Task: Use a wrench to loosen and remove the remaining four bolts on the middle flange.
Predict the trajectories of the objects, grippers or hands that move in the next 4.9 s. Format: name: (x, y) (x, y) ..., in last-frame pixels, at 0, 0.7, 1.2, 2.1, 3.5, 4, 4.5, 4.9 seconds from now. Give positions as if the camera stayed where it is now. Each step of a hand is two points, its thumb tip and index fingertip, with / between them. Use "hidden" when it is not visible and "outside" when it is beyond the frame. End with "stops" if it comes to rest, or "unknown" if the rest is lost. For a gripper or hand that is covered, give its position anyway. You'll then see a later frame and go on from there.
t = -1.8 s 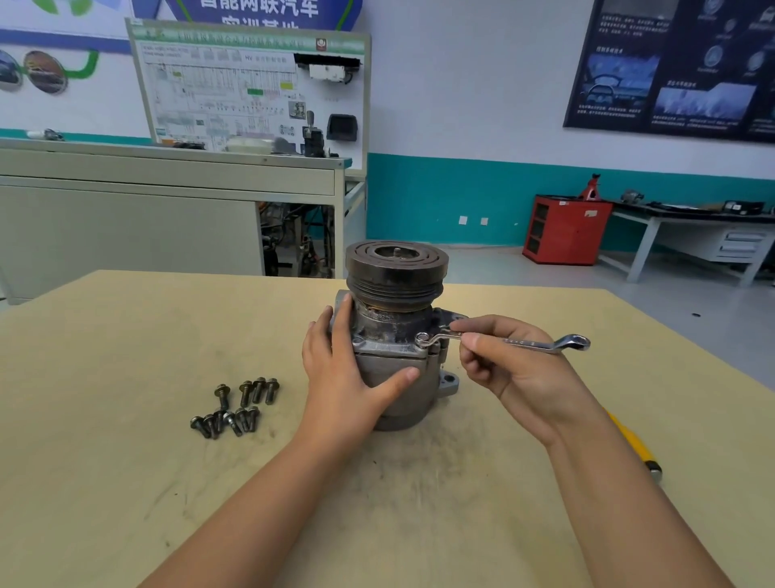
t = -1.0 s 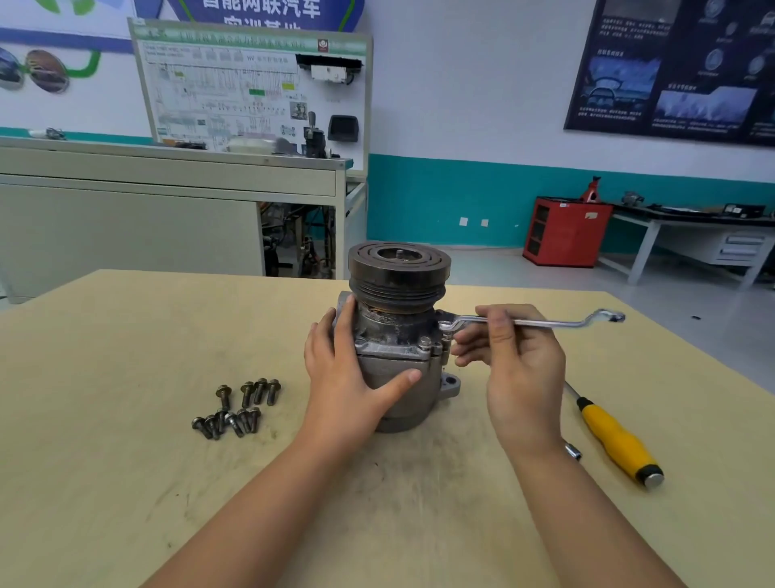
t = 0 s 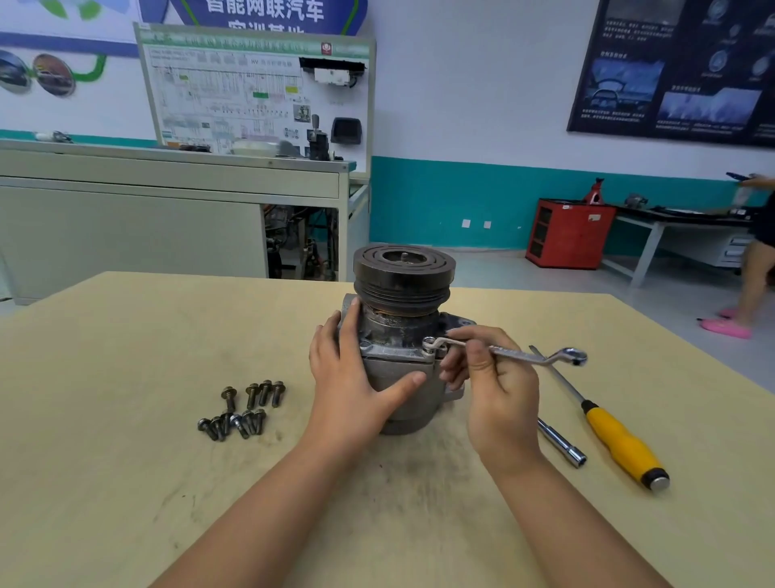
silver offset ring wrench: (505, 352) (525, 322) (477, 362) (520, 328) (492, 353) (492, 360) (487, 317) (498, 301)
left hand: (424, 370)/(361, 294) (407, 377)/(330, 291) (418, 372)/(331, 298) (420, 375)/(342, 302) stops
right hand: (465, 331)/(448, 333) (508, 303)/(475, 315) (442, 336)/(445, 328) (499, 316)/(468, 323) (458, 329)/(452, 329) (456, 330)/(448, 333) (475, 306)/(456, 321) (483, 287)/(467, 299)

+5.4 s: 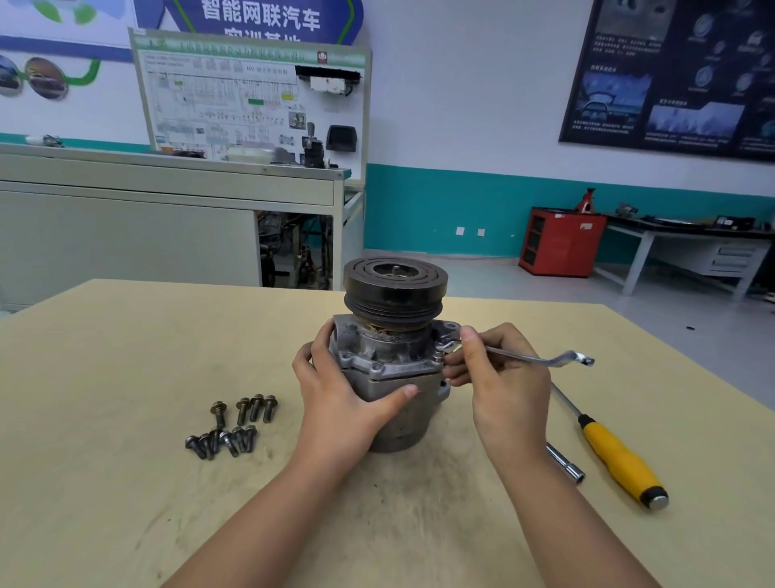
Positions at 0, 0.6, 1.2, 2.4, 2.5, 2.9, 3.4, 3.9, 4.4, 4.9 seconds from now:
silver offset ring wrench: (515, 354) (500, 368) (473, 328) (464, 389) (460, 385) (495, 370) (501, 327) (505, 294) (486, 368) (462, 378)
right hand: (464, 328)/(462, 350) (458, 333)/(452, 360) (450, 318)/(456, 333) (439, 361)/(456, 384) (434, 361)/(451, 382) (468, 359)/(466, 368) (478, 323)/(475, 330) (495, 280)/(483, 293) (447, 355)/(452, 356) (437, 375)/(440, 358)

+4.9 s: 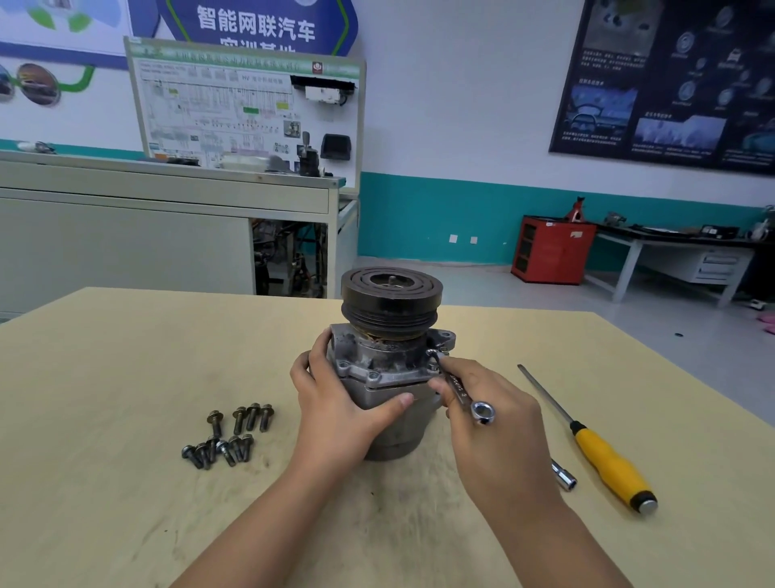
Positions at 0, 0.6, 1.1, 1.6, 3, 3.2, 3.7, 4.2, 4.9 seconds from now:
silver offset ring wrench: (458, 387) (485, 372) (510, 377) (464, 334) (503, 378) (511, 358) (464, 327) (489, 343) (495, 386)
right hand: (434, 384)/(436, 367) (456, 367)/(450, 353) (493, 376)/(472, 361) (462, 325)/(448, 335) (491, 372)/(464, 362) (511, 344)/(475, 353) (468, 309)/(453, 321) (461, 330)/(469, 348) (464, 377)/(461, 386)

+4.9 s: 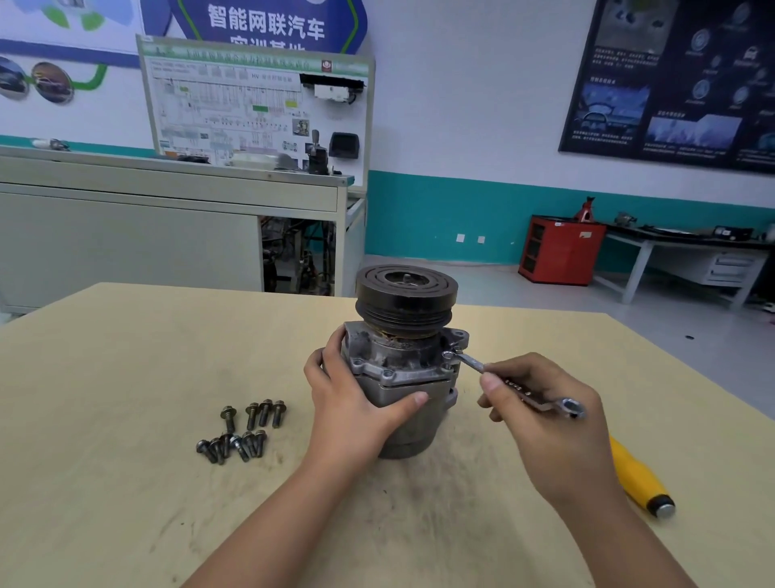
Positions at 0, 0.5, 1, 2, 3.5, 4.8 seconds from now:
silver offset ring wrench: (512, 386) (512, 337) (473, 319) (487, 386) (498, 381) (489, 323)
right hand: (480, 376)/(479, 384) (506, 328)/(491, 334) (477, 303)/(460, 311) (459, 380)/(456, 382) (461, 359)/(471, 377) (487, 305)/(484, 321)

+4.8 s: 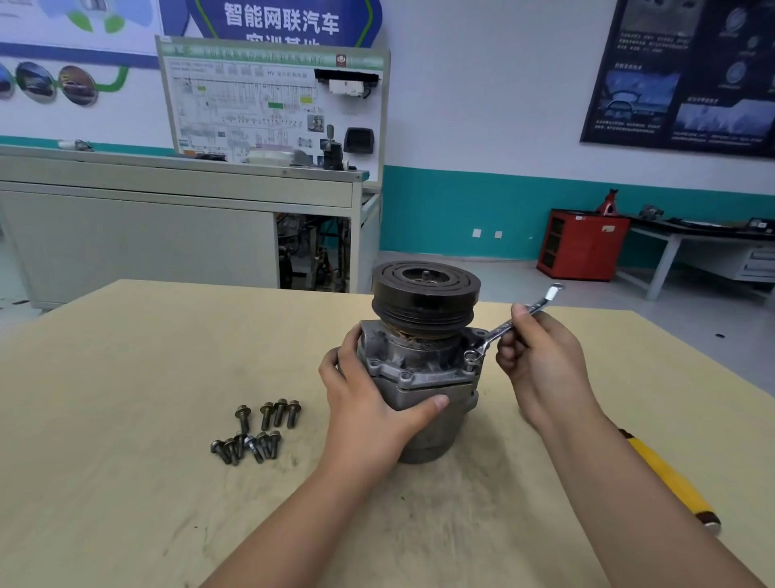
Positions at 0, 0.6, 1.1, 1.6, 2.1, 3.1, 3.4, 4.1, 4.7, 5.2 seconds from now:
silver offset ring wrench: (513, 323) (563, 332) (527, 384) (555, 352) (494, 323) (529, 389) (537, 391) (491, 323) (561, 322) (493, 397)
right hand: (511, 303)/(509, 320) (538, 315)/(554, 327) (491, 369)/(502, 384) (537, 345)/(533, 353) (496, 304)/(480, 321) (505, 374)/(501, 380) (505, 376)/(503, 383) (488, 310)/(471, 318) (540, 310)/(538, 323) (468, 396)/(476, 370)

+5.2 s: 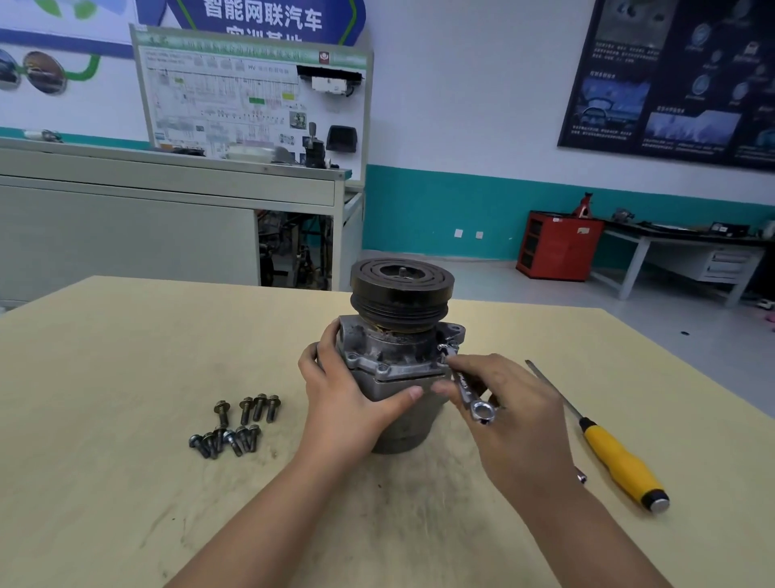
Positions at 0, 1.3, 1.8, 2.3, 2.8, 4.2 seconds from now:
silver offset ring wrench: (464, 387) (485, 320) (528, 334) (506, 367) (514, 340) (501, 367)
right hand: (441, 386)/(448, 362) (495, 303)/(483, 312) (502, 318)/(502, 321) (482, 352)/(484, 346) (525, 323)/(517, 324) (481, 341)/(477, 344)

